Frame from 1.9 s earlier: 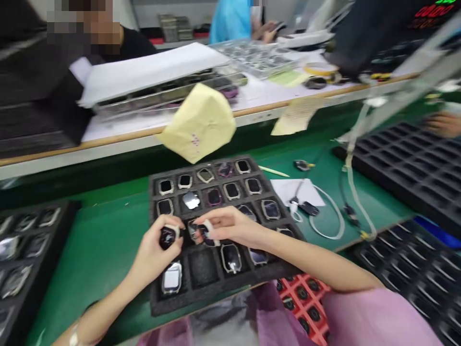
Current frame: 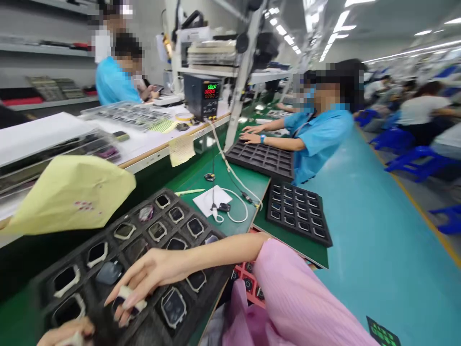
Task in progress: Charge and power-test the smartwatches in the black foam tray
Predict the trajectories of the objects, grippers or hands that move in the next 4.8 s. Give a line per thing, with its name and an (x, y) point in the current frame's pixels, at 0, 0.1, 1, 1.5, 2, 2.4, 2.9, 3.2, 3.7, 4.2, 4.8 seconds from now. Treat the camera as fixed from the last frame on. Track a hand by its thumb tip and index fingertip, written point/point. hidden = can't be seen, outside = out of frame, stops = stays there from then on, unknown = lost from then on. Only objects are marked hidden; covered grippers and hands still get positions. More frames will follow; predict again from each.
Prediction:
silver square smartwatch: hidden outside (33, 345) outside outside outside outside stops
silver square smartwatch: (128, 300) (126, 298) (119, 291) (114, 303) (118, 341) (122, 345) stops
silver square smartwatch: (174, 308) (174, 308) (174, 308) (174, 308) (169, 302) (166, 298) (167, 301) (157, 267) (125, 265) (130, 271) (133, 275)
silver square smartwatch: hidden hidden (116, 293) (116, 293) (116, 293) (116, 293) (116, 293) (124, 289) (87, 290) (103, 294) (108, 299)
right hand: (129, 307)/(108, 306) (127, 300)/(104, 299) (111, 293)/(99, 283) (115, 324)/(92, 293) outside (160, 300)/(155, 296) (153, 314)/(158, 318) (140, 282)/(139, 274) (118, 262)/(105, 258) (126, 268)/(113, 265) (130, 272)/(114, 269)

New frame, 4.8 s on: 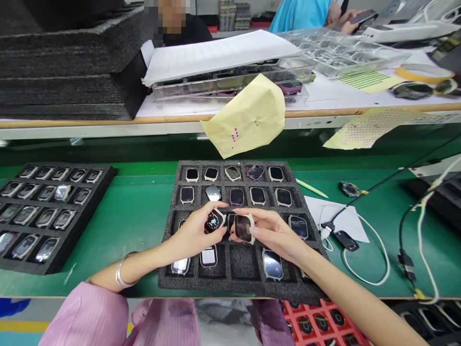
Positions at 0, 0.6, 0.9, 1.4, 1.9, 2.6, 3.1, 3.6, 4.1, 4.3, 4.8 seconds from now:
silver square smartwatch: (243, 228) (243, 228) (245, 228) (248, 228) (259, 232) (244, 227) (247, 232) (241, 231) (246, 238) (247, 238) (249, 241)
silver square smartwatch: (214, 221) (211, 220) (212, 219) (209, 216) (208, 233) (212, 223) (215, 228) (208, 228) stops
left hand: (224, 227)/(229, 208) (220, 226)/(225, 210) (220, 227)/(227, 210) (216, 223)/(223, 208) (218, 237)/(226, 219) (215, 229)/(220, 212) (221, 232)/(223, 218) (215, 236)/(219, 223) (215, 238)/(220, 223) (218, 235)/(221, 221) (216, 236)/(218, 224)
right hand: (251, 229)/(234, 210) (247, 231)/(235, 213) (249, 231)/(236, 212) (252, 230)/(239, 210) (267, 235)/(247, 212) (246, 232)/(233, 208) (248, 232)/(236, 209) (245, 237)/(235, 216) (248, 244)/(235, 223) stops

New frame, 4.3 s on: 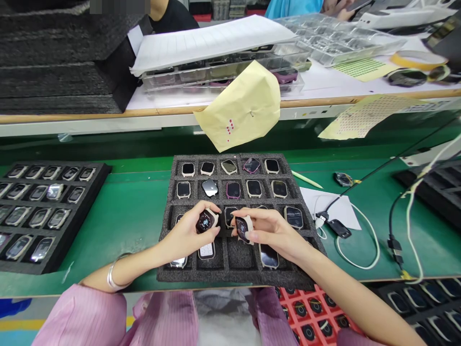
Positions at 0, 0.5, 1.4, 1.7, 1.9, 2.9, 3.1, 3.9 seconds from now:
silver square smartwatch: (243, 229) (246, 231) (245, 231) (245, 231) (245, 231) (245, 219) (246, 220) (237, 252)
left hand: (215, 228)/(219, 214) (213, 229)/(216, 216) (213, 229)/(214, 217) (212, 228)/(214, 217) (214, 226)/(215, 213) (214, 225)/(218, 205) (213, 222)/(218, 203) (216, 220)/(215, 209)
right hand: (246, 235)/(234, 213) (247, 237)/(235, 216) (247, 235)/(234, 215) (247, 236)/(234, 216) (250, 238)/(236, 215) (250, 218)/(237, 197) (248, 220)/(237, 199) (242, 259)/(227, 237)

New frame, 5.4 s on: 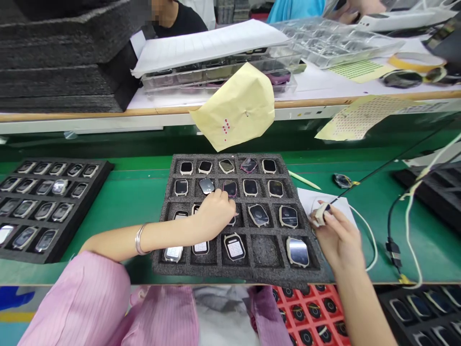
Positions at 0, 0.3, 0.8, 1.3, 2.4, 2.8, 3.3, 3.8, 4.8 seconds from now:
silver square smartwatch: (320, 214) (313, 224) (305, 219) (255, 220) (253, 224) (253, 226) (253, 226) stops
silver square smartwatch: (233, 218) (228, 220) (223, 204) (208, 199) (214, 211) (213, 213) (213, 212) (211, 211) (219, 209)
left hand: (234, 209)/(225, 207) (231, 216)/(226, 210) (236, 206)/(229, 202) (220, 187)/(224, 192) (222, 220)/(228, 204) (220, 221)/(227, 208) (223, 220)/(229, 204) (219, 218)/(224, 205) (222, 216)/(228, 199)
right hand: (322, 211)/(319, 203) (314, 219)/(308, 211) (300, 217)/(303, 207) (261, 218)/(250, 202) (260, 224)/(249, 206) (259, 227)/(248, 209) (259, 227)/(249, 209) (259, 226)/(250, 208) (258, 218)/(247, 201)

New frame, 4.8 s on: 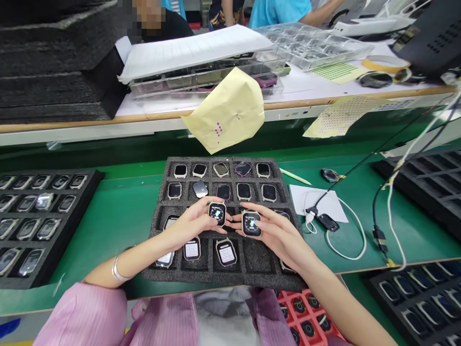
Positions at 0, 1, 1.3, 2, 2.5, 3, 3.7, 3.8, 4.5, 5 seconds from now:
silver square smartwatch: (251, 224) (254, 231) (262, 264) stops
silver square smartwatch: (217, 213) (220, 220) (221, 221) (227, 221) (224, 218) stops
silver square smartwatch: hidden hidden hidden (291, 259) (329, 263) (329, 252) (331, 254) (322, 251) (309, 251) (308, 253)
silver square smartwatch: (251, 220) (251, 220) (251, 220) (251, 220) (251, 220) (257, 225) (271, 221) (261, 216) (256, 226) (256, 228)
left hand: (220, 220)/(225, 202) (226, 226)/(230, 208) (231, 223)/(230, 212) (238, 222)/(235, 211) (238, 221)/(231, 213) (250, 223)/(251, 225) (278, 208)/(272, 212) (274, 203)/(271, 209) (263, 233)/(272, 215) (261, 235)/(273, 218)
right hand: (255, 220)/(243, 203) (251, 246)/(247, 204) (263, 274)/(248, 246) (290, 261)/(289, 248) (316, 259)/(312, 253) (332, 251)/(316, 226) (333, 247)/(309, 225) (325, 245)/(302, 225) (310, 247)/(293, 225) (306, 252)/(291, 228)

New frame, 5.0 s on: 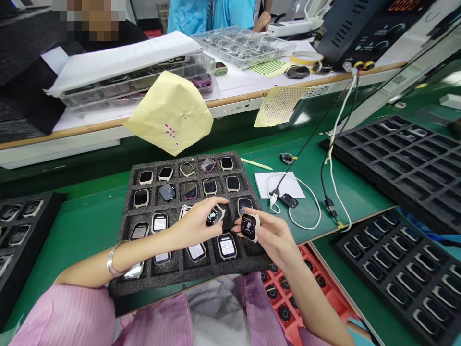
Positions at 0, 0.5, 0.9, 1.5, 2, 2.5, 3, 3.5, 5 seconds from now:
silver square smartwatch: (249, 226) (253, 228) (252, 228) (253, 227) (250, 223) (257, 229) (257, 232) (258, 243) (256, 237)
silver square smartwatch: (245, 205) (245, 205) (245, 205) (245, 205) (245, 205) (245, 205) (245, 205) (245, 205) (248, 184)
left hand: (220, 221)/(230, 203) (220, 222)/(231, 204) (219, 220)/(230, 202) (219, 222)/(231, 204) (225, 221)/(225, 196) (225, 224)/(231, 207) (227, 224)/(231, 209) (233, 219)/(230, 209) (149, 186)/(145, 189)
right hand: (254, 227)/(244, 209) (258, 227)/(247, 209) (258, 226)/(248, 210) (260, 226)/(249, 209) (258, 220)/(247, 202) (260, 228)/(250, 207) (256, 231)/(250, 211) (257, 253)/(250, 231) (246, 179)/(241, 173)

